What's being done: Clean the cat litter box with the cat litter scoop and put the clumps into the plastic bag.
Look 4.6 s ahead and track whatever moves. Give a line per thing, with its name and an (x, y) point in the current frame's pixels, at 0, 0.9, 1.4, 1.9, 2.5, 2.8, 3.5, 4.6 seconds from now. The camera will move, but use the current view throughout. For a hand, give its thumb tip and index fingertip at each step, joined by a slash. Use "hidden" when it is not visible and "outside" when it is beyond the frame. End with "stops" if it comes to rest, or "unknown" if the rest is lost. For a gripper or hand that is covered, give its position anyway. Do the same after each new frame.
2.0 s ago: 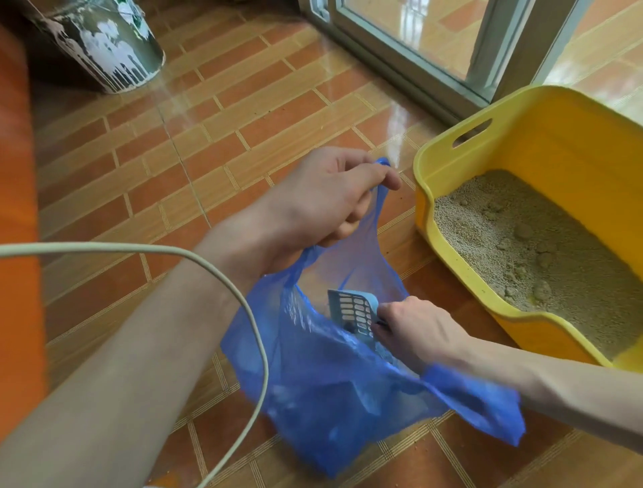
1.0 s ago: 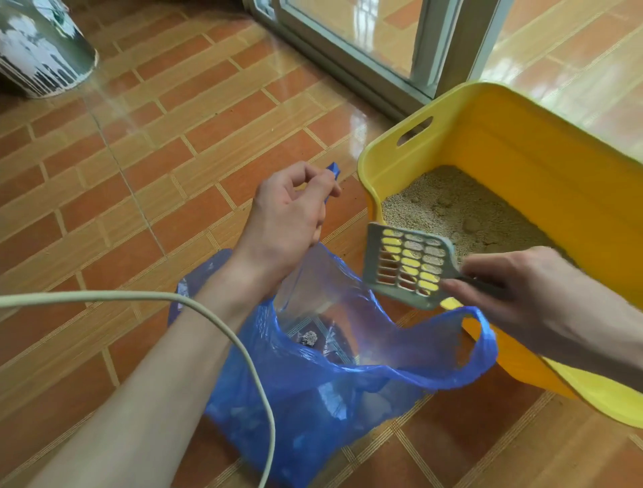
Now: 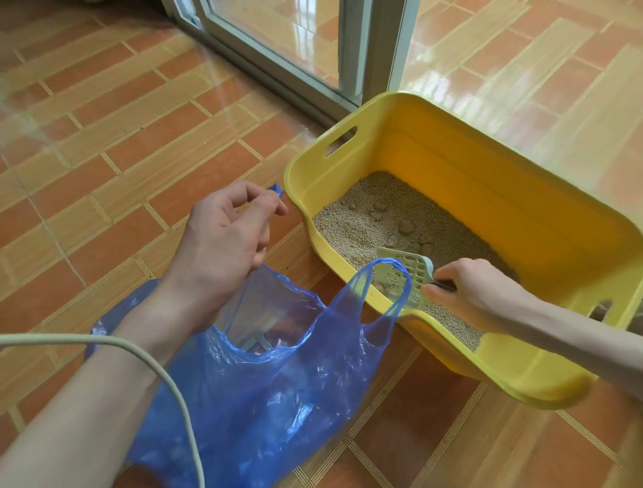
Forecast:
light blue slotted litter scoop: (407, 275) (379, 240) (379, 225) (325, 316) (272, 349) (268, 334) (325, 356) (463, 277)
blue plastic bag: (256, 377) (258, 375) (251, 383) (244, 411) (226, 439) (224, 437) (241, 410) (290, 384)
left hand: (270, 196)/(281, 214) (263, 198)/(276, 217) (252, 194)/(265, 212) (244, 192)/(257, 213) (262, 209)/(270, 233) (255, 215)/(266, 235) (258, 205)/(274, 220) (295, 207)/(309, 222)
right hand: (423, 284)/(448, 303) (399, 256)/(397, 281) (402, 244)/(403, 269) (356, 309)/(374, 329) (293, 348)/(321, 352) (303, 334)/(310, 338) (348, 357)/(371, 349) (480, 280)/(497, 299)

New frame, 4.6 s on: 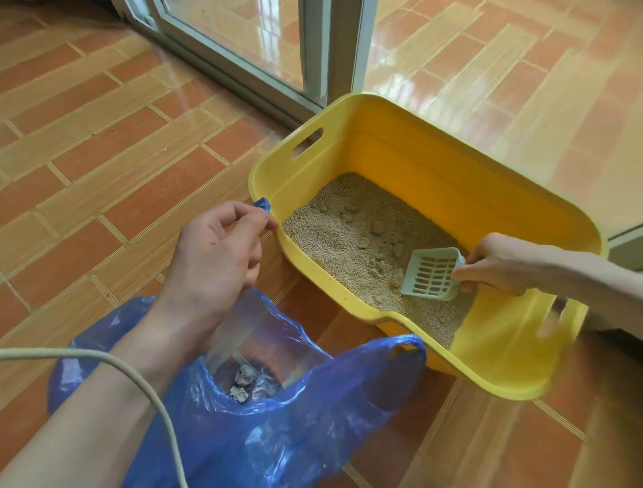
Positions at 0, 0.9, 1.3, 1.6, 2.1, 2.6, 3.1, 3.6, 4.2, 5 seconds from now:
light blue slotted litter scoop: (434, 274) (385, 280) (380, 264) (390, 261) (373, 251) (379, 244) (342, 245) (269, 340) (248, 347) (258, 322)
blue plastic bag: (261, 402) (263, 403) (262, 404) (262, 404) (261, 404) (260, 404) (243, 418) (225, 455) (201, 471) (214, 454)
left hand: (259, 212)/(274, 227) (254, 215)/(269, 231) (251, 215)/(266, 233) (253, 214)/(267, 231) (253, 214)/(268, 229) (252, 216)/(265, 231) (238, 213)/(253, 230) (225, 219)/(237, 239) (216, 230)/(228, 247) (231, 226)/(243, 240)
right hand: (451, 276)/(467, 293) (402, 284)/(417, 300) (401, 275)/(411, 295) (410, 274)/(418, 297) (394, 263)/(400, 289) (396, 259)/(400, 284) (372, 261)/(384, 291) (298, 335)/(340, 343) (285, 345)/(293, 344) (288, 322)/(312, 320)

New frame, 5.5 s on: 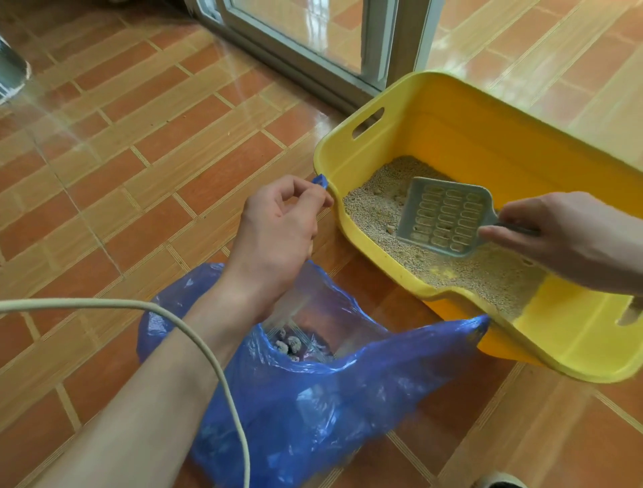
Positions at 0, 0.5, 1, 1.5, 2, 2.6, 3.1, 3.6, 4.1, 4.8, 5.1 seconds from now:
light blue slotted litter scoop: (447, 216) (465, 235) (443, 264) (421, 259) (423, 249) (421, 237) (430, 231) (414, 214) (341, 308) (311, 321) (320, 318)
blue plastic bag: (301, 380) (321, 361) (329, 358) (328, 361) (324, 363) (318, 365) (319, 368) (314, 371) (292, 392) (283, 399) (287, 394)
left hand: (316, 192)/(328, 205) (316, 193)/(328, 208) (319, 194)/(330, 210) (321, 196)/(332, 211) (317, 195)/(330, 212) (314, 194)/(326, 211) (315, 195)/(327, 211) (299, 195)/(313, 210) (281, 196)/(297, 214) (279, 203)/(292, 219) (285, 203)/(298, 219)
right hand: (478, 230)/(506, 249) (488, 237)/(499, 243) (457, 265)/(469, 281) (431, 264)/(430, 285) (435, 259)/(437, 281) (441, 255)/(437, 277) (450, 249)/(445, 272) (439, 234)/(443, 263) (377, 307)/(414, 321) (356, 306)/(365, 317) (367, 309)/(374, 319)

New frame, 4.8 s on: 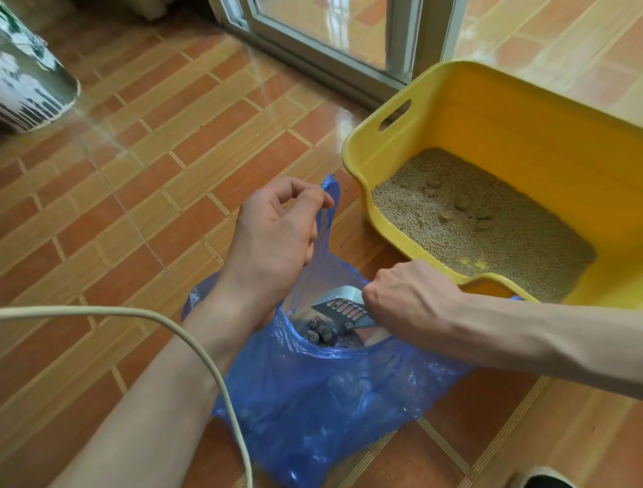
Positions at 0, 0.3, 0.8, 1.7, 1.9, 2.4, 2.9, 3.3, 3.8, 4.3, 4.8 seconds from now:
light blue slotted litter scoop: (344, 308) (351, 305) (387, 258) (482, 201) (466, 206) (449, 215) (457, 207) (456, 199) (455, 198) (418, 230) (373, 281)
blue plastic bag: (321, 374) (325, 371) (329, 367) (356, 341) (357, 341) (358, 341) (355, 343) (355, 344) (355, 344) (341, 354) (334, 372)
left hand: (315, 192)/(327, 207) (320, 192)/(332, 207) (326, 187)/(341, 202) (345, 190)/(356, 206) (346, 190)/(356, 206) (350, 192)/(362, 207) (346, 191)/(358, 205) (350, 190)/(362, 206) (349, 190)/(360, 206) (335, 184)/(349, 200) (327, 187)/(341, 201)
right hand: (386, 294)/(397, 304) (398, 297)/(405, 306) (422, 261)/(443, 257) (503, 201)/(510, 213) (486, 207)/(493, 224) (465, 224)/(465, 239) (476, 221)/(471, 242) (478, 215)/(470, 238) (475, 214)/(466, 238) (455, 242)/(462, 272) (407, 276)/(447, 287)

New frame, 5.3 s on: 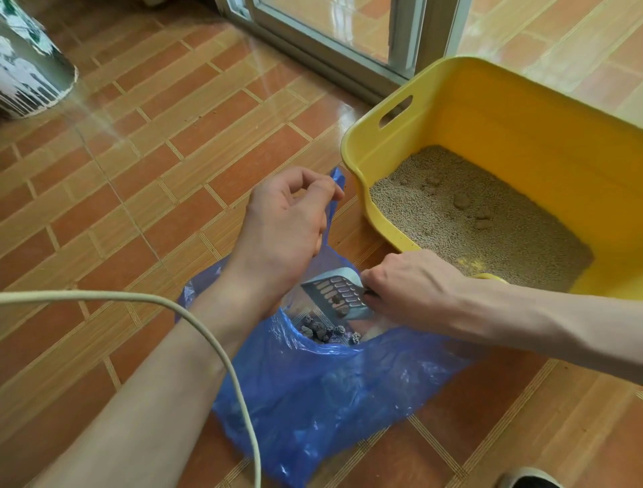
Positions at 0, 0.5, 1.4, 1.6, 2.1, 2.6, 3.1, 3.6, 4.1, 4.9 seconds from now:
light blue slotted litter scoop: (338, 294) (339, 277) (480, 230) (461, 226) (432, 215) (446, 218) (460, 217) (465, 201) (415, 239) (342, 289)
blue plastic bag: (321, 370) (325, 372) (353, 343) (357, 337) (354, 335) (355, 336) (353, 335) (353, 336) (345, 347) (325, 357)
left hand: (325, 185)/(337, 200) (334, 185)/(346, 199) (353, 186)/(363, 202) (356, 187)/(364, 205) (355, 188)/(364, 205) (352, 189)/(361, 206) (358, 190)/(366, 206) (355, 188)/(365, 204) (335, 180)/(350, 194) (323, 186)/(336, 200)
right hand: (361, 287)/(381, 288) (373, 274)/(391, 277) (503, 232)/(516, 255) (485, 226)/(497, 246) (455, 219)/(465, 231) (463, 227)/(463, 245) (484, 228)/(483, 252) (488, 217)/(481, 243) (459, 239)/(473, 270) (399, 290)/(391, 296)

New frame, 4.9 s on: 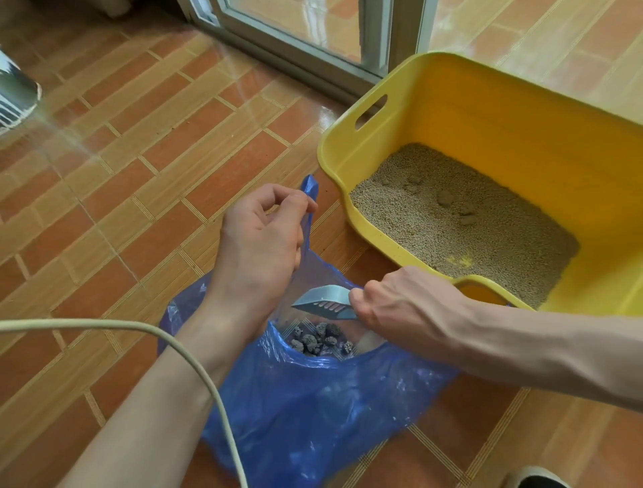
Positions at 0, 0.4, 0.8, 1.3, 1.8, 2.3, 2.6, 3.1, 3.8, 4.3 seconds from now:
light blue slotted litter scoop: (328, 302) (369, 275) (503, 213) (501, 220) (470, 233) (449, 236) (436, 219) (432, 219) (430, 203) (365, 273)
blue plastic bag: (311, 380) (319, 371) (327, 368) (338, 360) (338, 360) (338, 361) (337, 362) (337, 362) (335, 362) (328, 373)
left hand: (297, 197)/(312, 211) (308, 192)/(321, 208) (309, 193)/(323, 210) (312, 197)/(326, 212) (315, 197)/(328, 212) (319, 195)/(332, 213) (313, 198)/(327, 212) (312, 196)/(325, 210) (311, 196)/(324, 212) (296, 197)/(311, 211)
right hand: (387, 298)/(379, 305) (402, 273)/(433, 275) (525, 210)/(544, 236) (522, 222)/(536, 240) (485, 233)/(495, 251) (463, 238)/(471, 258) (459, 227)/(467, 247) (458, 227)/(464, 250) (461, 214)/(469, 238) (398, 260)/(432, 278)

